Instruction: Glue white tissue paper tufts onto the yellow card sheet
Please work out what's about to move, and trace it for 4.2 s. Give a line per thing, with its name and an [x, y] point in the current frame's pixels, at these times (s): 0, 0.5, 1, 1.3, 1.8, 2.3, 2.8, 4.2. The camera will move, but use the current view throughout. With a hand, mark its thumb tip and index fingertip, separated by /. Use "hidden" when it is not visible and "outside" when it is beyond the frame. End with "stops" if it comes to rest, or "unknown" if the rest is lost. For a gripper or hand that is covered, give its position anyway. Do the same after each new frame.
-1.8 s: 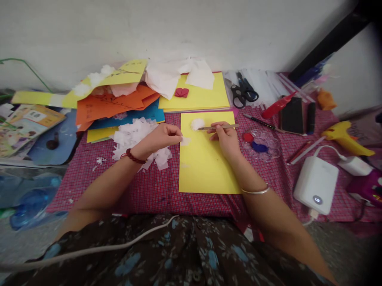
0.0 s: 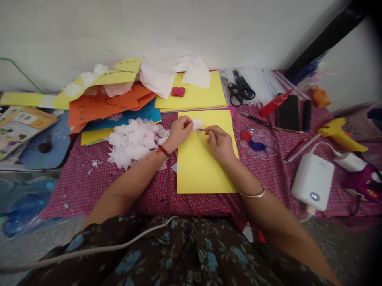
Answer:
wooden-handled brush: [213, 132] [220, 130] [235, 124] [242, 123] [224, 130] [222, 126] [221, 128] [218, 130]
small white tissue piece: [175, 168] [175, 168] [176, 170] [173, 158] [188, 126] [190, 126] [188, 126] [196, 128]
left hand: [190, 124]/[190, 126] [185, 120]/[186, 120] [170, 170]/[176, 168] [169, 155]/[170, 158] [186, 124]/[181, 124] [187, 128]/[187, 129] [186, 127]/[186, 127] [192, 129]/[192, 127]
right hand: [209, 131]/[204, 131] [216, 128]/[212, 130] [234, 119]/[229, 123] [240, 119]/[235, 121] [220, 127]/[217, 129] [219, 123]/[216, 125] [218, 124]/[216, 127] [212, 127]/[209, 129]

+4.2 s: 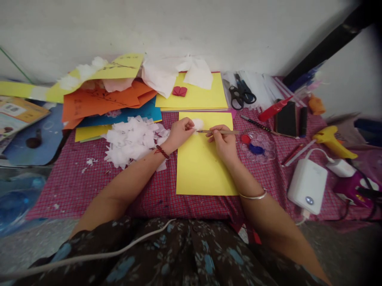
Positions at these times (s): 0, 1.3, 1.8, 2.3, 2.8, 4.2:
wooden-handled brush: [219, 132] [207, 161] [200, 160] [237, 144] [244, 180] [251, 128]
left hand: [192, 130]/[193, 128] [162, 100]/[177, 112] [112, 139]/[128, 147] [191, 193]/[188, 188] [187, 190]/[188, 181] [164, 133]/[167, 137]
right hand: [213, 128]/[211, 131] [198, 158]/[199, 165] [194, 161]/[191, 166] [231, 147]/[223, 143] [244, 180]/[237, 173] [245, 125]/[238, 125]

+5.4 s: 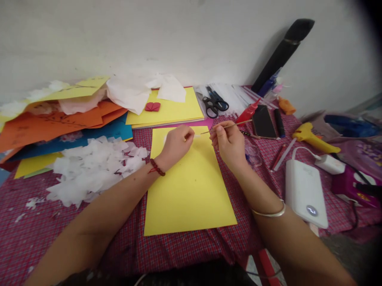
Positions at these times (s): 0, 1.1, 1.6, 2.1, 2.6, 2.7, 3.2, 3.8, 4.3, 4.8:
wooden-handled brush: [227, 126] [212, 123] [210, 125] [209, 122] [212, 123] [212, 123] [209, 124] [209, 123] [212, 124] [219, 118]
small white tissue piece: [196, 136] [197, 142] [197, 143] [195, 143] stops
left hand: [188, 134]/[192, 137] [192, 142]/[193, 146] [193, 142]/[194, 147] [191, 140]/[192, 145] [191, 140]/[192, 145] [192, 140]/[192, 145] [192, 141]/[193, 145] [191, 141]/[192, 145] [191, 141]/[192, 145] [186, 133]/[188, 136]
right hand: [217, 124]/[216, 129] [203, 125]/[205, 131] [202, 127]/[204, 132] [202, 124]/[205, 129] [207, 121]/[209, 128] [205, 122]/[207, 129] [203, 124]/[204, 130] [203, 124]/[204, 129] [205, 121]/[207, 129] [211, 117]/[212, 125]

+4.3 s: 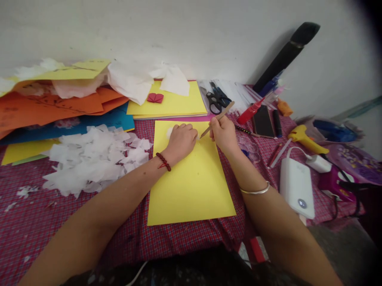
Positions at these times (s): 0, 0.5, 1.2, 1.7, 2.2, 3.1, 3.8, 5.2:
wooden-handled brush: [217, 120] [225, 114] [221, 137] [236, 126] [241, 125] [227, 127] [221, 127] [238, 123]
small white tissue piece: hidden hidden [137, 140] [156, 128] [204, 136] [202, 138] [199, 138] [199, 138]
left hand: [194, 136]/[194, 140] [190, 127]/[192, 130] [133, 144]/[141, 142] [155, 126]/[152, 131] [202, 132]/[201, 137] [199, 135]/[198, 140] [193, 134]/[200, 131] [134, 146]/[139, 147]
right hand: [210, 116]/[212, 124] [217, 112]/[217, 121] [211, 137]/[205, 141] [229, 122]/[221, 129] [233, 120]/[226, 126] [219, 124]/[217, 128] [213, 125]/[214, 127] [229, 123]/[226, 126]

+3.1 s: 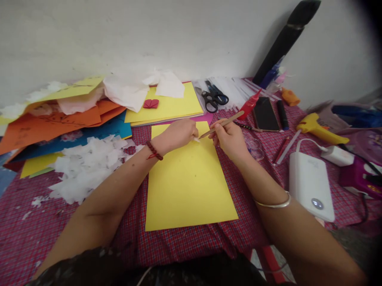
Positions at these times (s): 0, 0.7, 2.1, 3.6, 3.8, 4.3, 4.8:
wooden-handled brush: [221, 125] [217, 125] [232, 120] [230, 124] [230, 122] [231, 124] [221, 129]
small white tissue piece: hidden hidden hidden [146, 154] [159, 145] [202, 144] [197, 139]
left hand: [194, 135]/[195, 141] [188, 135]/[197, 132] [130, 153]/[135, 153] [140, 158]/[142, 161] [156, 145]/[158, 147] [198, 141]/[198, 144] [195, 130]/[194, 137]
right hand: [213, 123]/[212, 127] [209, 125]/[209, 127] [223, 120]/[220, 124] [221, 126]/[217, 129] [223, 122]/[222, 125] [221, 123]/[221, 126] [212, 129]/[213, 132]

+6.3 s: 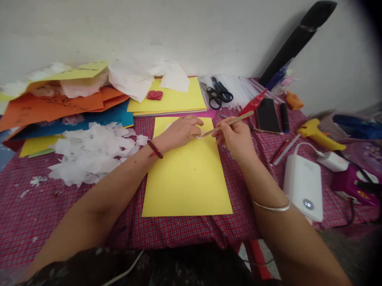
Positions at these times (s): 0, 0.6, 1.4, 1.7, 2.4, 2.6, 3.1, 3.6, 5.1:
left hand: [197, 134]/[200, 138] [197, 135]/[200, 139] [195, 129]/[200, 132] [195, 137]/[204, 133] [191, 127]/[200, 126] [188, 130]/[194, 127] [198, 129]/[195, 131] [148, 111]/[149, 115] [142, 133]/[140, 137]

